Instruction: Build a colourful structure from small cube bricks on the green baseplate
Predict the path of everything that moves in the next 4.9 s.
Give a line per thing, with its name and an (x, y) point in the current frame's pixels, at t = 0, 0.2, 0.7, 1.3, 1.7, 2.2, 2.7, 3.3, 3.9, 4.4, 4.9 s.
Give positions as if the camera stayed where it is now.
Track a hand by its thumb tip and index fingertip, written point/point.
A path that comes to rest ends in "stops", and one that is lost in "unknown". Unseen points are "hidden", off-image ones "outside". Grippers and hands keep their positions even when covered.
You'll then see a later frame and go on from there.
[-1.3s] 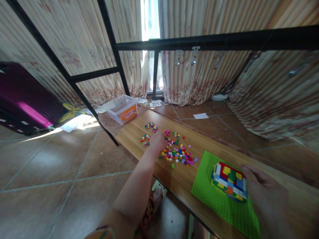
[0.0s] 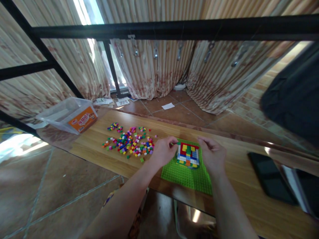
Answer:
small green brick: hidden hidden hidden hidden hidden hidden hidden hidden (167, 139) (180, 147) (184, 149)
left hand: (176, 145)/(178, 145) (177, 146)/(178, 146) (179, 147)/(180, 147) (178, 145)/(181, 148) (182, 143)/(178, 142) (183, 144)/(182, 143) (182, 142)/(181, 143) (140, 139)/(144, 136) (165, 141)/(168, 140) (177, 149)/(182, 148) (183, 149)/(186, 150)
right hand: (199, 139)/(197, 138) (200, 139)/(197, 138) (199, 140)/(196, 139) (199, 141)/(197, 139) (195, 143)/(193, 142) (194, 145)/(190, 144) (195, 145)/(192, 145) (194, 145)/(192, 144) (199, 141)/(196, 140) stops

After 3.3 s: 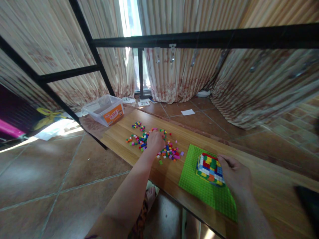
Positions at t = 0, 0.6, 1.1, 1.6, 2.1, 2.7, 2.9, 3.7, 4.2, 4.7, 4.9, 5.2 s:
small green brick: hidden (189, 146) (204, 157) (208, 161) (208, 161) (206, 157) (206, 158) hidden hidden hidden hidden hidden
small cube brick: hidden hidden hidden hidden hidden hidden hidden hidden hidden (194, 147) (201, 154) (204, 159)
left hand: (160, 140)/(164, 138) (187, 148)/(190, 147) (200, 159)/(206, 159) (207, 160)/(210, 162) (208, 161)/(211, 163) (207, 162)/(208, 157) (206, 162)/(208, 157) (191, 149)/(193, 146) (165, 137)/(166, 138) (191, 146)/(196, 146) (198, 155)/(204, 156) (201, 159)/(206, 160)
right hand: (220, 158)/(216, 157) (227, 155)/(223, 154) (227, 156)/(222, 154) (226, 156)/(221, 154) (225, 156)/(220, 154) (213, 158)/(212, 152) (212, 158)/(211, 152) (218, 157)/(217, 154) (225, 156)/(221, 154) (229, 155)/(225, 153) stops

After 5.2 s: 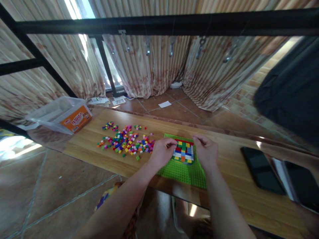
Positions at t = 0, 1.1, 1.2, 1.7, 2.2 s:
right hand: (194, 137)/(192, 136) (193, 138)/(190, 137) (193, 138)/(190, 137) (192, 138)/(189, 138) (180, 144)/(181, 136)

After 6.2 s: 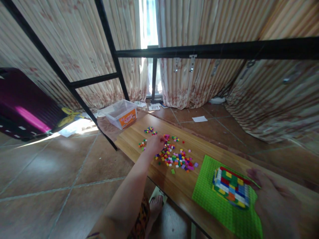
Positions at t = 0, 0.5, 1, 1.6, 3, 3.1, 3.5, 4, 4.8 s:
small white brick: hidden hidden hidden (229, 167) (219, 164) (220, 165) (221, 166) stops
left hand: (162, 143)/(165, 142) (178, 166)/(183, 164) (182, 161)/(184, 160) (232, 167)/(234, 168) (218, 164)/(221, 165) (217, 165)/(222, 167) (218, 166)/(222, 169) (217, 167)/(222, 168) (219, 168)/(224, 171)
right hand: (256, 173)/(256, 173) (254, 171)/(254, 170) (256, 169)/(254, 169) (242, 172)/(238, 166) (250, 182)/(244, 180) (250, 183)/(244, 179) (249, 182)/(244, 179) (252, 181)/(249, 179) (248, 179)/(242, 179)

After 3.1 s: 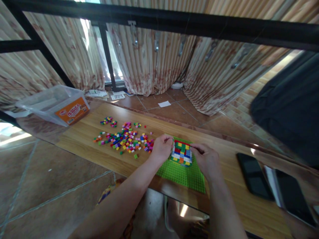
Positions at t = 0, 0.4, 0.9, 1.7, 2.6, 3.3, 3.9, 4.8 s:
small white brick: (173, 140) (174, 141) (174, 142) (174, 142) (181, 143) (176, 144) stops
left hand: (171, 141)/(174, 141) (172, 142)/(176, 143) (172, 142)/(176, 143) (173, 143)/(176, 144) (184, 142)/(183, 149) (176, 144)/(179, 147) (175, 146)/(179, 147) (174, 146)/(178, 147)
right hand: (192, 148)/(189, 146) (192, 148)/(189, 146) (194, 146)/(193, 145) (191, 145)/(189, 146) (183, 146)/(181, 143) (195, 148)/(193, 147) (190, 148)/(190, 148) (191, 147)/(192, 146)

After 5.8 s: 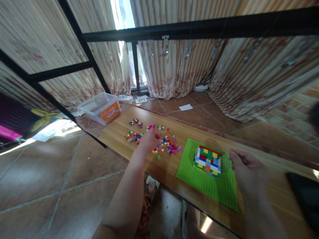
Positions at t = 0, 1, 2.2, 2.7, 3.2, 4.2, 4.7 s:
left hand: (158, 141)/(161, 142) (168, 144)/(168, 144) (204, 147)/(203, 153) (197, 152)/(198, 151) (199, 156)/(201, 156) (198, 157)/(200, 157) (194, 153)/(196, 154)

